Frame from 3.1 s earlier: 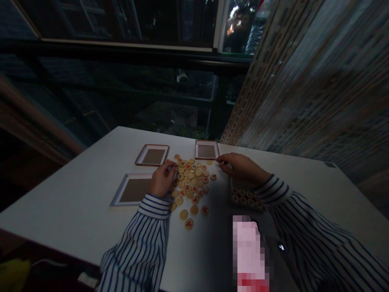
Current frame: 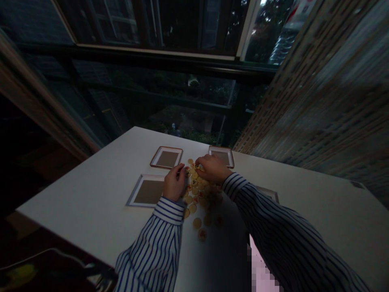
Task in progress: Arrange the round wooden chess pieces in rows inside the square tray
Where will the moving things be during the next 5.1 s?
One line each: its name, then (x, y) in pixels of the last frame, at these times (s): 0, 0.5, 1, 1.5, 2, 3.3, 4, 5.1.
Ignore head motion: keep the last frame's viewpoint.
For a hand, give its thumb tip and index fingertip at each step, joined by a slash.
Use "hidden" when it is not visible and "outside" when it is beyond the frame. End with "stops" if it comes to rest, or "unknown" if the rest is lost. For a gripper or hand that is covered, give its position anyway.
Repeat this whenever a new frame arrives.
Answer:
round wooden chess piece with black character: (199, 168) (200, 169) (204, 170) (214, 173) (223, 175) (247, 178) (253, 177) (258, 176)
left hand: (184, 169)/(185, 165) (185, 170)/(187, 166) (186, 169)/(187, 166) (196, 171)/(195, 167) (209, 174)/(208, 170) (239, 170)/(239, 168) (251, 167)/(250, 165) (257, 174)/(254, 174)
right hand: (196, 170)/(197, 165) (198, 172)/(198, 167) (202, 174)/(203, 168) (212, 178)/(212, 172) (220, 181)/(220, 174) (248, 183)/(247, 177) (254, 183)/(252, 177) (259, 182)/(256, 177)

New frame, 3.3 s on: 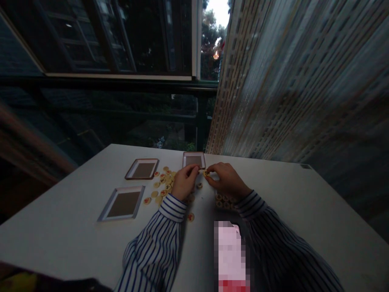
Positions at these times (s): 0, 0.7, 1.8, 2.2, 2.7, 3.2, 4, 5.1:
round wooden chess piece with black character: (207, 174) (212, 172) (215, 171) (216, 171) (218, 172) (220, 175) (223, 177) hidden
left hand: (198, 168)/(201, 167) (208, 164)/(210, 163) (214, 169)/(214, 170) (214, 168)/(214, 168) (217, 169)/(216, 169) (220, 172)/(218, 173) (224, 177)/(223, 177) (224, 178)/(223, 178)
right hand: (208, 177)/(207, 173) (213, 177)/(212, 173) (215, 176)/(215, 171) (217, 175)/(216, 169) (217, 177)/(217, 170) (221, 179)/(219, 174) (225, 182)/(222, 179) (227, 182)/(225, 180)

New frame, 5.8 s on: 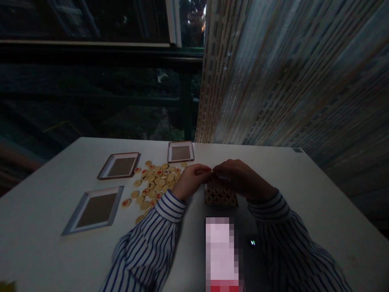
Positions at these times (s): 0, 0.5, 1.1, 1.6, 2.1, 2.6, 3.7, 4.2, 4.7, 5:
left hand: (214, 174)/(212, 172) (213, 175)/(213, 174) (206, 180)/(208, 174) (206, 185)/(209, 176) stops
right hand: (215, 180)/(215, 177) (218, 181)/(218, 179) (226, 181)/(223, 177) (229, 182)/(225, 180) (227, 183)/(224, 181) (226, 184)/(224, 183) (225, 184)/(225, 185) stops

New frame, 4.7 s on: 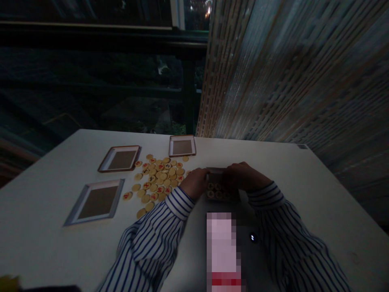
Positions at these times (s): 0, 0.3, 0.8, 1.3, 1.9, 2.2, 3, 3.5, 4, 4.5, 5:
left hand: (206, 181)/(211, 173) (206, 181)/(211, 174) (206, 181)/(211, 174) (206, 181)/(211, 174) (206, 181)/(211, 174) (205, 181)/(211, 174) (203, 173)/(206, 166) (205, 167)/(206, 160) (198, 168)/(199, 162) (154, 198)/(155, 193) (143, 198)/(146, 192)
right hand: (228, 180)/(227, 180) (229, 181)/(228, 181) (232, 177)/(228, 174) (238, 174)/(233, 173) (237, 176)/(233, 177) (237, 177)/(232, 177) (236, 167)/(236, 169) (230, 176)/(226, 173) (213, 202)/(209, 197) (210, 211)/(206, 206) (209, 211)/(206, 207)

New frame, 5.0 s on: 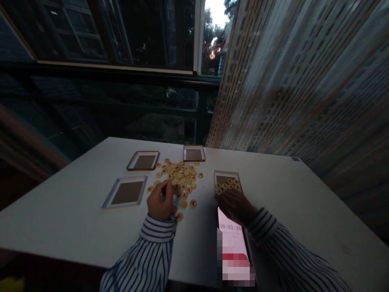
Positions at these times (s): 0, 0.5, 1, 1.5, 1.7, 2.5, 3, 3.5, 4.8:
left hand: (170, 185)/(170, 183) (160, 184)/(160, 178) (159, 183)/(160, 178) (161, 183)/(162, 180) (161, 183)/(163, 181) (157, 164)/(160, 164) (162, 169)/(162, 165) (165, 171)/(165, 167) (166, 171)/(168, 168)
right hand: (220, 203)/(216, 200) (220, 201)/(217, 199) (221, 198)/(217, 191) (218, 204)/(215, 198) (218, 206)/(214, 201) (202, 181)/(198, 179) (190, 166)/(187, 164) (193, 172)/(192, 171) (187, 166)/(182, 161)

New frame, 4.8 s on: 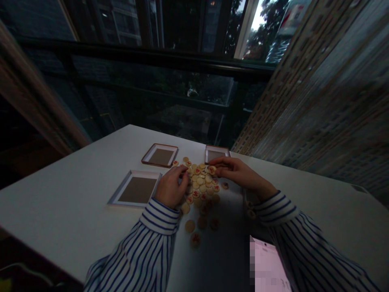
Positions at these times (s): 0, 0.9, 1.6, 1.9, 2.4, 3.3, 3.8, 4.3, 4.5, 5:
round wooden chess piece with red character: (213, 170) (218, 167) (220, 166) (223, 171) (223, 172) hidden hidden hidden hidden hidden
round wooden chess piece with black character: hidden hidden hidden hidden (189, 180) (188, 180) (187, 180) (188, 178) (184, 174) (181, 176)
left hand: (187, 173)/(189, 169) (185, 172)/(186, 167) (185, 172)/(185, 168) (183, 173)/(184, 167) (182, 177)/(183, 171) (190, 182)/(188, 177) (190, 182)/(188, 178) (187, 180)/(187, 175) (182, 176)/(181, 169) (179, 178)/(180, 175)
right hand: (215, 173)/(209, 164) (221, 173)/(216, 163) (222, 170)/(217, 165) (226, 174)/(221, 171) (225, 177)/(224, 176) (227, 178)/(225, 177) (225, 175)/(225, 176) stops

